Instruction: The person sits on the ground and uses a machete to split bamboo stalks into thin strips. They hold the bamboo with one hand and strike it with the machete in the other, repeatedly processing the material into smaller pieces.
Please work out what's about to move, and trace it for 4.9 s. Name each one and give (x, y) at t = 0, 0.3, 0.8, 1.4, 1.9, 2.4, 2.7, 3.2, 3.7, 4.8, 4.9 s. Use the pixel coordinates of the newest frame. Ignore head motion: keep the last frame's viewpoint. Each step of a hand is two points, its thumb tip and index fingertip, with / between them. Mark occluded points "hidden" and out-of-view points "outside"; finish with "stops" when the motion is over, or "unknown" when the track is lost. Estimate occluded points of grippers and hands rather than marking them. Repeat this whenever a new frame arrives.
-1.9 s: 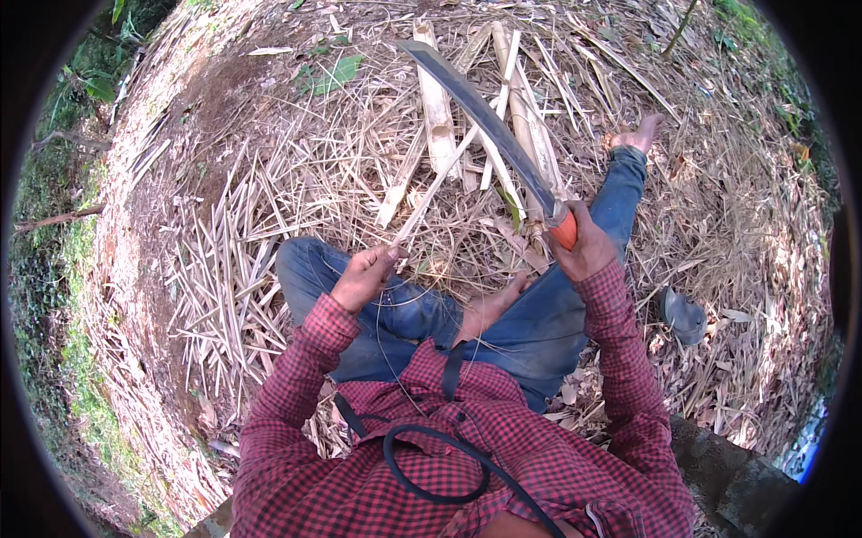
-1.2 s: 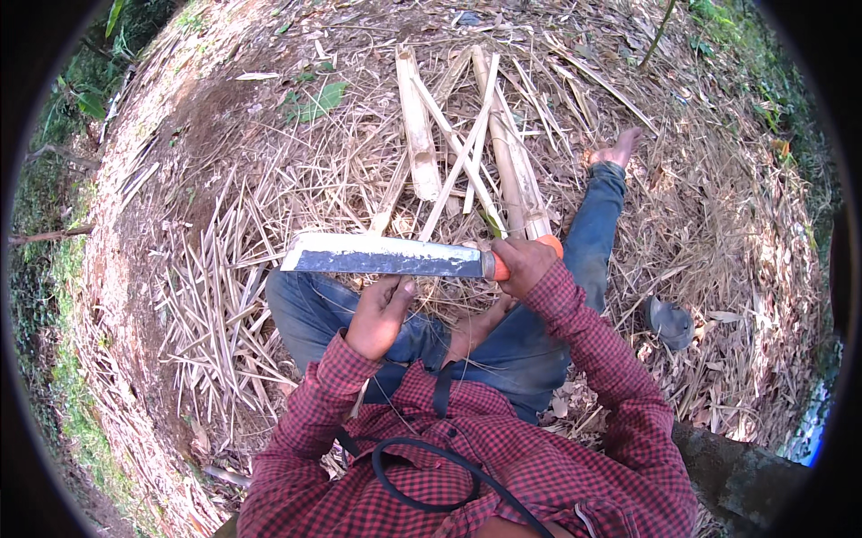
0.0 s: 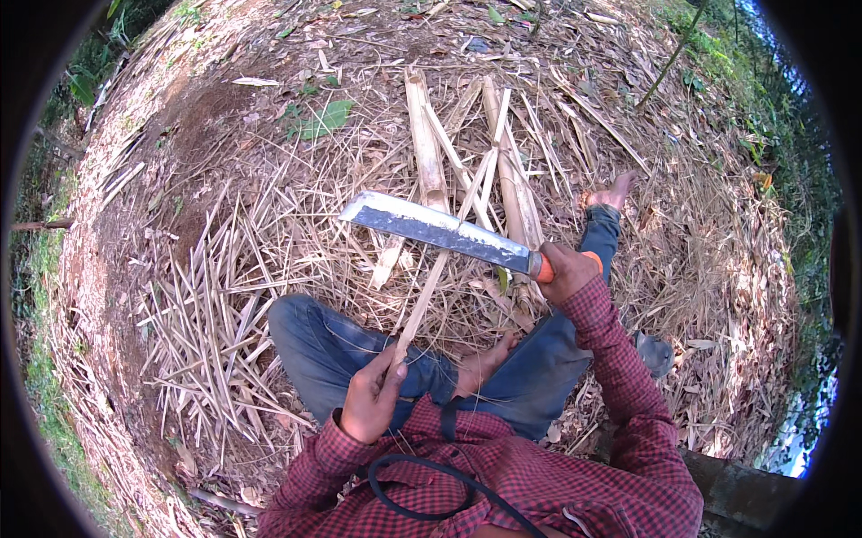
machete with orange handle: (465, 238) (485, 191) (548, 162) (439, 287) (488, 202) (536, 167) (429, 309) (473, 245) (434, 302) (485, 219) (491, 221)
thin pale bamboo strip: (431, 282) (427, 283) (407, 295) (416, 310) (420, 301) (406, 310) (403, 328) (424, 331) (401, 329) (341, 191) (343, 196)
left hand: (405, 367)/(405, 343) (390, 379)/(397, 359) (374, 393)/(383, 375) (398, 369)/(414, 353) (385, 395)/(400, 377) (382, 393)/(394, 369) (388, 371)/(397, 342) (391, 406)/(404, 378) (384, 370)/(400, 355) (398, 249)/(397, 218) (410, 250)/(408, 224)
right hand: (537, 279)/(543, 262) (554, 242)/(561, 229) (576, 235)/(583, 219) (528, 300)/(527, 277) (556, 252)/(561, 236) (565, 242)/(573, 227) (519, 329)/(521, 309) (550, 279)/(557, 261) (511, 329)/(517, 309) (474, 301)/(477, 283) (478, 301)/(483, 288)

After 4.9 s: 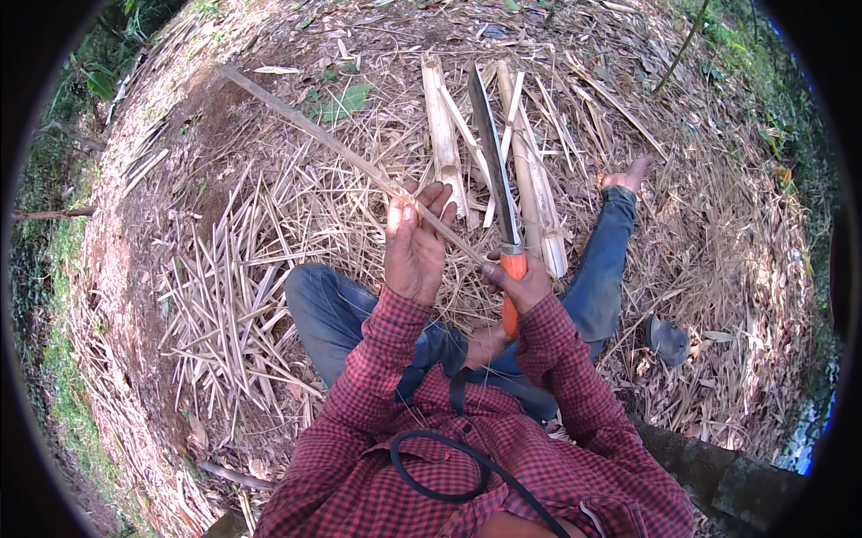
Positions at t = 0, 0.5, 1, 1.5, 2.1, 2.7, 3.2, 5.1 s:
machete with orange handle: (501, 191) (512, 182) (475, 226) (470, 243) (443, 279) (433, 271) (429, 258) (536, 184)
thin pale bamboo strip: (357, 163) (403, 246) (451, 222) (455, 215) (438, 216) (441, 238) (435, 237) (385, 140)
left hand: (417, 211)/(417, 188) (366, 242)/(358, 227) (384, 300)/(374, 319) (387, 307)/(377, 320) (397, 303)/(401, 322) (410, 306)/(411, 324) (412, 313)/(415, 331) (387, 287)/(401, 298)
right hand: (487, 268)/(494, 258) (544, 264)/(557, 242) (545, 284)/(550, 259) (544, 270)/(550, 253) (520, 309)/(521, 285) (516, 283)/(520, 260) (510, 287)/(515, 268) (519, 261)/(521, 250)

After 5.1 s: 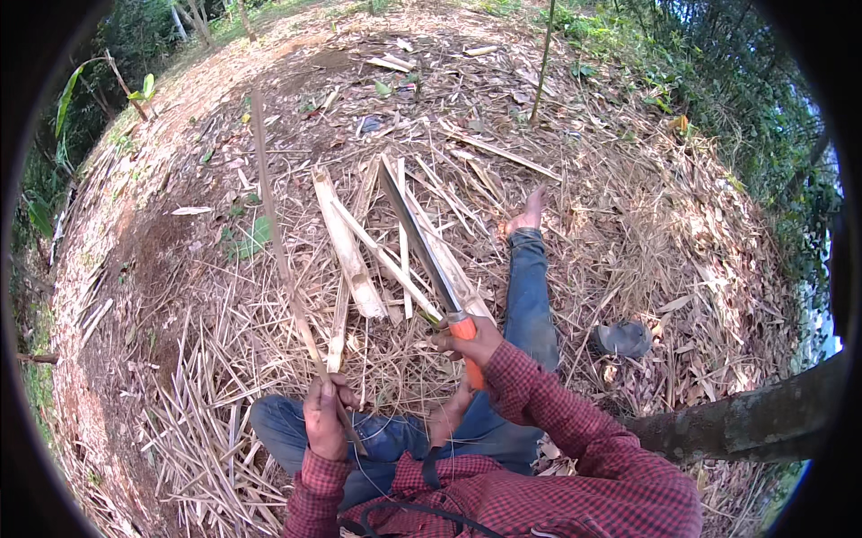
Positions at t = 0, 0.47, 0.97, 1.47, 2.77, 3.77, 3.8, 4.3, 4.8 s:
machete with orange handle: (434, 266) (442, 269) (449, 284) (405, 286) (354, 360) (473, 335) (475, 335) (481, 330) (480, 324)
thin pale bamboo strip: (288, 276) (329, 267) (325, 311) (285, 343) (337, 346) (147, 466) (154, 463) (195, 443) hidden
left hand: (330, 401)/(346, 407) (402, 327)/(412, 317) (196, 307)/(224, 281) (158, 336)/(179, 324) (198, 358)/(227, 342) (60, 342)/(73, 339) (85, 339)/(96, 336) (233, 431)/(230, 434) (271, 392)/(271, 388)
right hand: (441, 340)/(442, 328) (442, 349)/(449, 338) (465, 363)/(473, 348) (439, 355)/(451, 327) (409, 419)/(418, 394) (485, 370)/(480, 373) (485, 368)/(480, 371) (489, 363)/(479, 364) (491, 364)/(479, 363)

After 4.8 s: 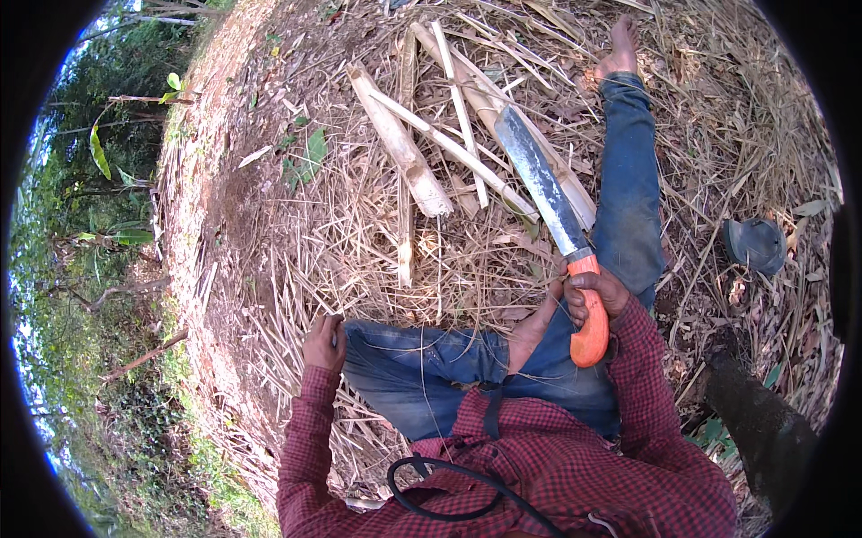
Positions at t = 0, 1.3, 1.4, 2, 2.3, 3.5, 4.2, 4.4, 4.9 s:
machete with orange handle: (559, 219) (581, 210) (581, 211) (573, 210) (528, 191) (216, 192) (232, 187) (235, 221) (376, 206)
green-backed bamboo slat: (453, 148) (322, 140) (297, 154) (304, 246) (329, 234) (377, 179) (353, 207) (349, 220) (377, 196)
green leaf: (521, 217) (321, 157) (223, 206) (155, 324) (187, 307) (290, 240) (303, 308) stops
left hand: (339, 325)/(339, 321) (318, 168)/(301, 156) (226, 212)/(210, 211) (151, 316)/(149, 281) (185, 283)/(185, 253) (303, 211)/(299, 191) unknown
right hand: (574, 278)/(562, 273) (592, 264)/(576, 256) (591, 263)/(577, 257) (582, 274)/(572, 260) (555, 309)/(552, 278) (300, 294)/(328, 210) (310, 308)/(348, 223) (344, 327)/(362, 250) (439, 288)/(453, 226)

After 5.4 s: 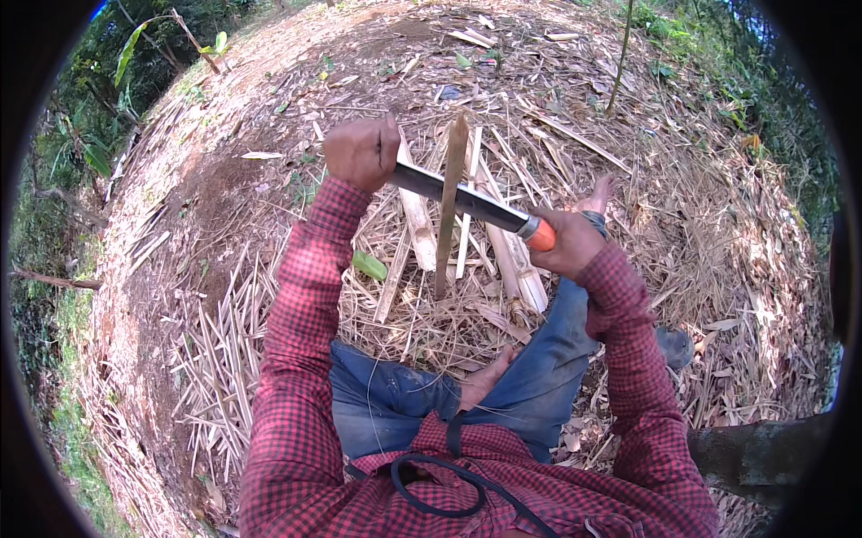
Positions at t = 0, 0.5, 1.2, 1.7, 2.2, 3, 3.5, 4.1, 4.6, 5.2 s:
machete with orange handle: (465, 199) (450, 248) (440, 262) (454, 266) (445, 241) (377, 176) (384, 161) (401, 214) (398, 243) (432, 280)
green-backed bamboo slat: (448, 208) (437, 210) (415, 210) (447, 207) (369, 222) (390, 241) (397, 232) (398, 241) (378, 221) (356, 246)
narrow split bamboo piece: hidden hidden (421, 178) (468, 189) (516, 245) stops
slender bamboo splinter: hidden hidden hidden hidden hidden hidden hidden hidden (382, 205) (505, 254)
left hand: (396, 119)/(382, 147) (395, 203)/(387, 217) (362, 167)/(382, 161) (445, 146)/(455, 159) (340, 183)/(344, 172) (382, 218)/(366, 200) (391, 210)/(377, 189) (380, 70)/(377, 55) (310, 158)/(332, 146) (301, 196)/(313, 195)
right hand: (533, 254)/(529, 226) (505, 282)/(503, 263) (482, 305)/(480, 294) (499, 296)/(502, 282) (473, 314)/(482, 295) (417, 280)/(429, 247) (425, 276)/(445, 238) (442, 284)/(454, 256) (435, 303)/(447, 285) (449, 337)/(451, 322)

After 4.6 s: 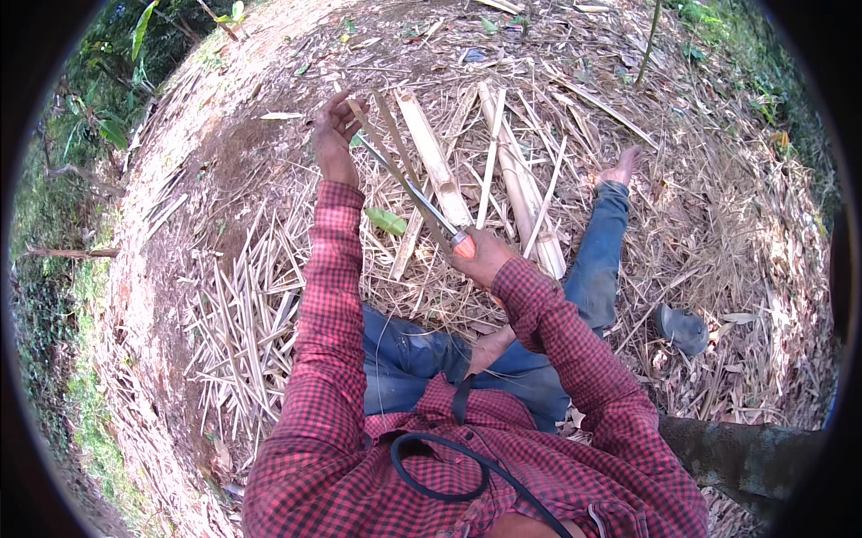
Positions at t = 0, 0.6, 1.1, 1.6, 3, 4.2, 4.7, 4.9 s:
machete with orange handle: (418, 195) (451, 236) (407, 247) (427, 273) (475, 287) (392, 289) (385, 297) (393, 300)
green-backed bamboo slat: (397, 172) (373, 194) (372, 207) (372, 224) (311, 287) (315, 286) (331, 300) (329, 302)
slender bamboo splinter: (404, 159) (527, 218) stops
left hand: (328, 108)/(352, 97) (317, 144)/(330, 144) (272, 161)/(299, 165) (256, 185)/(278, 190) (243, 286)/(267, 266) (220, 296)/(253, 297) (228, 332)/(262, 340) (223, 332)/(255, 337)
right hand: (452, 259)/(466, 242) (465, 296)/(468, 280) (454, 323)/(457, 292) (461, 333)/(465, 307) (485, 331)/(507, 312) (445, 347)/(452, 321) (438, 348)/(443, 331) (442, 344)/(448, 326)

